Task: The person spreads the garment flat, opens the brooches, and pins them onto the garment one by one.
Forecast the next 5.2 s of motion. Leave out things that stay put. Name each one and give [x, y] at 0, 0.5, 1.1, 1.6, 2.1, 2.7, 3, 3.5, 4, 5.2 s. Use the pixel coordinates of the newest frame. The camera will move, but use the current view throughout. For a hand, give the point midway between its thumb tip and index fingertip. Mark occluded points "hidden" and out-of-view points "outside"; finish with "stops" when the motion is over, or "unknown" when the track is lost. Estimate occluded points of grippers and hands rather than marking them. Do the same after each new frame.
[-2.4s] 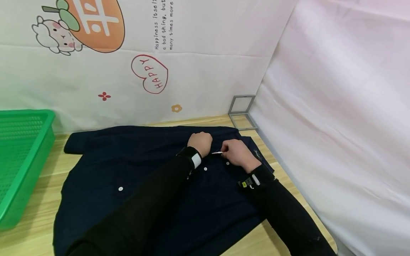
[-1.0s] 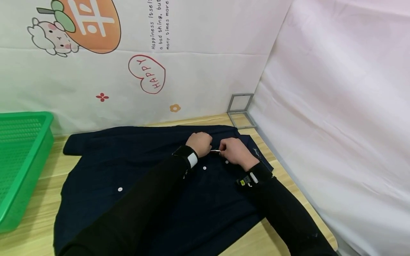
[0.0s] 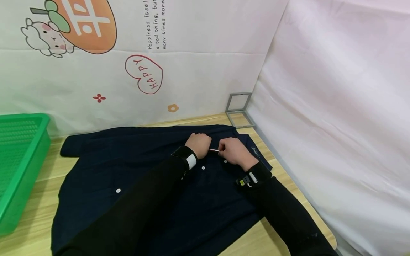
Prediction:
left hand: [211, 147] [212, 143] [214, 145] [216, 146] [216, 147] [220, 151] [220, 154] [219, 156] [218, 153] [220, 152]
right hand: [223, 153] [221, 149] [223, 145] [224, 145] [225, 144] [225, 147] [226, 153] stops

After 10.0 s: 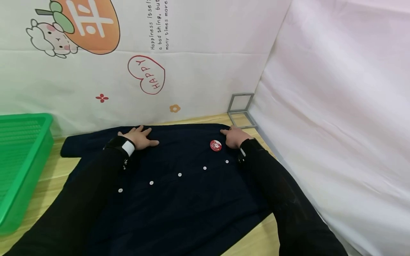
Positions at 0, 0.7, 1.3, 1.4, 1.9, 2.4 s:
left hand: [157, 135] [133, 153] [116, 200] [115, 205] outside outside
right hand: [228, 134] [226, 137] [241, 163] [243, 164] [255, 189] [257, 190]

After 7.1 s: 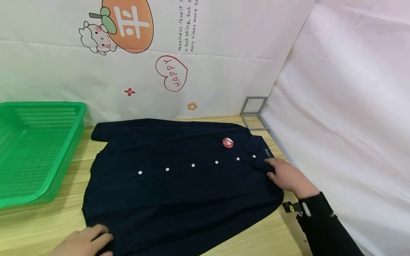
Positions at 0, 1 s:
left hand: [117, 250] [125, 239]

